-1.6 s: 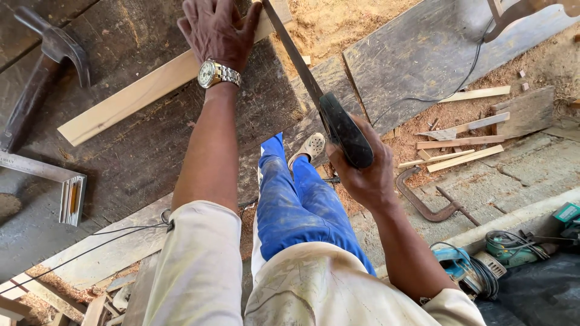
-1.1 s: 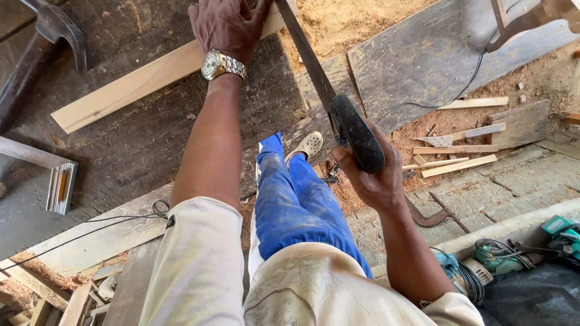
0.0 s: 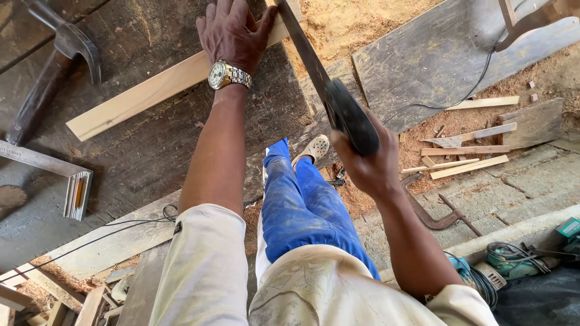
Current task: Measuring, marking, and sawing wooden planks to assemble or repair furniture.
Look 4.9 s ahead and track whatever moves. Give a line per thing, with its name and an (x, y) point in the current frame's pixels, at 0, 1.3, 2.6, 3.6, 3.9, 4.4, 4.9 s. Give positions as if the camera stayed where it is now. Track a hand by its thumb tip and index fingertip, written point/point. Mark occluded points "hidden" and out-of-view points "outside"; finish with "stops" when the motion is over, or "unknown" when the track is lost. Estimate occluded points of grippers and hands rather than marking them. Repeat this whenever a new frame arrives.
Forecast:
hand saw with black handle: (324, 91) (320, 77) (349, 133) (349, 144) (337, 110) (332, 104) (326, 91)
light wooden plank: (178, 77) (181, 71) (189, 62) (191, 62) (185, 62) (184, 63) (183, 69)
left hand: (274, 8)/(250, 6) (278, 6)/(247, 21) outside/(248, 5) (284, 3)/(249, 19) (285, 6)/(249, 21) stops
right hand: (333, 134)/(341, 110) (327, 126)/(336, 96) (362, 193)/(372, 165) (361, 209)/(373, 181) (348, 170)/(355, 148) (338, 157)/(347, 133) (334, 139)/(342, 114)

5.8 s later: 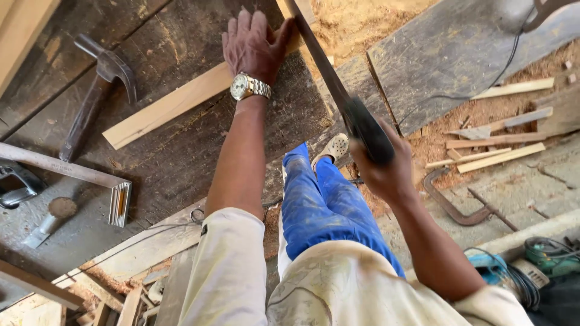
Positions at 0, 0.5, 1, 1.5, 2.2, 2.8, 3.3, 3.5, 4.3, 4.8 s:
hand saw with black handle: (341, 95) (351, 127) (318, 53) (365, 151) (332, 88) (321, 63) (366, 149) (356, 130) (369, 150) (327, 60)
light wooden plank: (201, 88) (199, 85) (210, 86) (208, 81) (204, 83) (205, 82) stops
right hand: (353, 143)/(359, 123) (367, 180)/(375, 153) (325, 100)/(331, 83) (382, 214)/(393, 185) (343, 140)/(349, 116) (332, 114)/(337, 95) (384, 216)/(396, 185) (372, 189)/(380, 161) (387, 217)/(398, 188) (335, 114)/(342, 87)

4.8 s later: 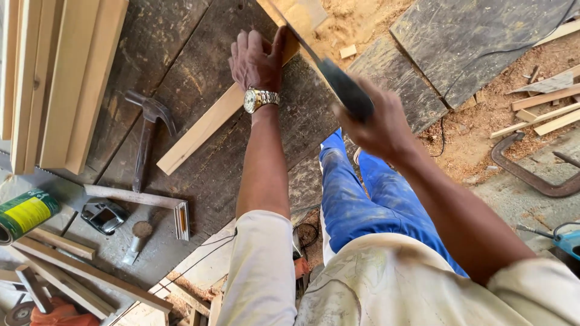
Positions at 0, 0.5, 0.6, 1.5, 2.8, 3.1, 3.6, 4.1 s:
hand saw with black handle: (319, 62) (355, 97) (329, 72) (334, 51) (332, 16) (362, 73) (337, 41) (379, 132)
light wooden plank: (228, 104) (228, 98) (229, 100) (245, 97) stops
left hand: (286, 30)/(263, 52) (283, 25)/(261, 47) (283, 25)/(262, 48) (301, 34)/(279, 54) (292, 43)/(277, 54) (295, 38)/(276, 57) (297, 42)/(278, 58) (293, 40)/(273, 60)
right hand: (339, 110)/(341, 82) (390, 165)/(394, 133) (353, 118)/(355, 90) (355, 123)/(358, 87) (344, 109)/(357, 59) (387, 172)/(402, 121) (356, 128)/(366, 82) (413, 229)/(427, 177)

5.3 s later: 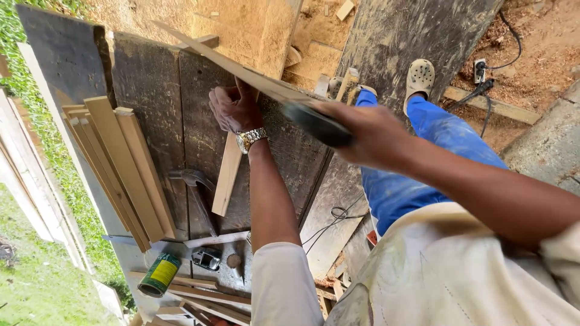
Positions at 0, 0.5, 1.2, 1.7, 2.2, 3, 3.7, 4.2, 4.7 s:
hand saw with black handle: (263, 84) (336, 127) (279, 92) (268, 82) (344, 122) (319, 108) (253, 76) (316, 103) (304, 94)
right hand: (337, 141)/(317, 104) (424, 201)/(407, 156) (348, 153)/(330, 113) (337, 138)/(321, 106) (432, 193)/(415, 150) (390, 174)/(374, 130) (313, 129)/(296, 93) (396, 160)/(377, 121) (380, 165)/(358, 116)

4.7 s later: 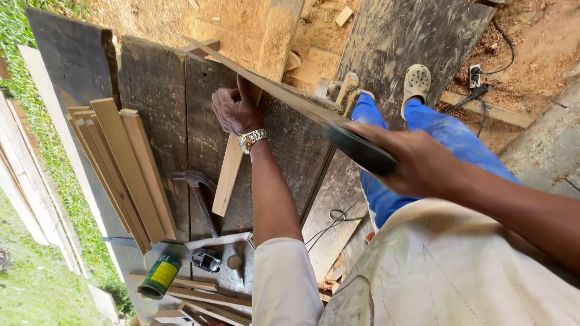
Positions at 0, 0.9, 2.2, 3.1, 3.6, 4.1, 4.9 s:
hand saw with black handle: (297, 102) (313, 108) (328, 111) (321, 108) (297, 96) (381, 37) (379, 34)
light wooden plank: (235, 148) (235, 151) (238, 149) (239, 151) (234, 153) (228, 152) (223, 175)
left hand: (242, 77)/(239, 100) (243, 76)/(240, 100) (244, 74)/(242, 99) (242, 78)/(240, 102) (241, 77)/(239, 102) (226, 80)/(232, 98) (303, 160)/(280, 157)
right hand: (370, 172)/(349, 125) (386, 175)/(364, 132) (404, 170)/(383, 132) (392, 163)/(375, 129) (355, 152)/(339, 117) (393, 93)/(393, 66) (447, 102)/(451, 96)

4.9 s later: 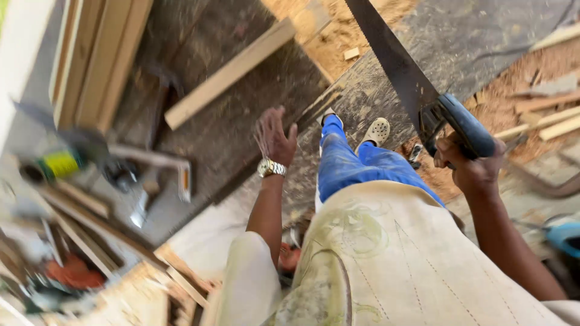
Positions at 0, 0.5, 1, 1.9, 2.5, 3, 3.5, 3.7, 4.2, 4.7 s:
hand saw with black handle: (412, 86) (305, 119) (287, 113) (262, 101) stops
light wooden plank: (231, 72) (231, 72) (231, 72) (231, 72) (230, 79) (283, 40) (451, 55) (484, 45) outside outside
short orange pencil: (186, 179) (186, 179) (186, 179) (250, 137) (390, 192) (443, 187) (474, 202) (509, 181) outside outside
left hand: (295, 128)/(282, 110) (294, 227)/(296, 229) (185, 209)/(184, 208) (207, 162)/(206, 155) (210, 105)/(197, 84) (259, 90)/(246, 72) (411, 93)/(407, 79) (438, 80)/(439, 64) (541, 8)/outside outside
right hand: (442, 142)/(447, 140) (336, 129)/(330, 120) (299, 103)/(303, 100) (214, 151)/(218, 150) (393, 192)/(385, 197) (459, 186)/(451, 188) (505, 192)/(498, 187) (522, 178)/(514, 174) outside outside

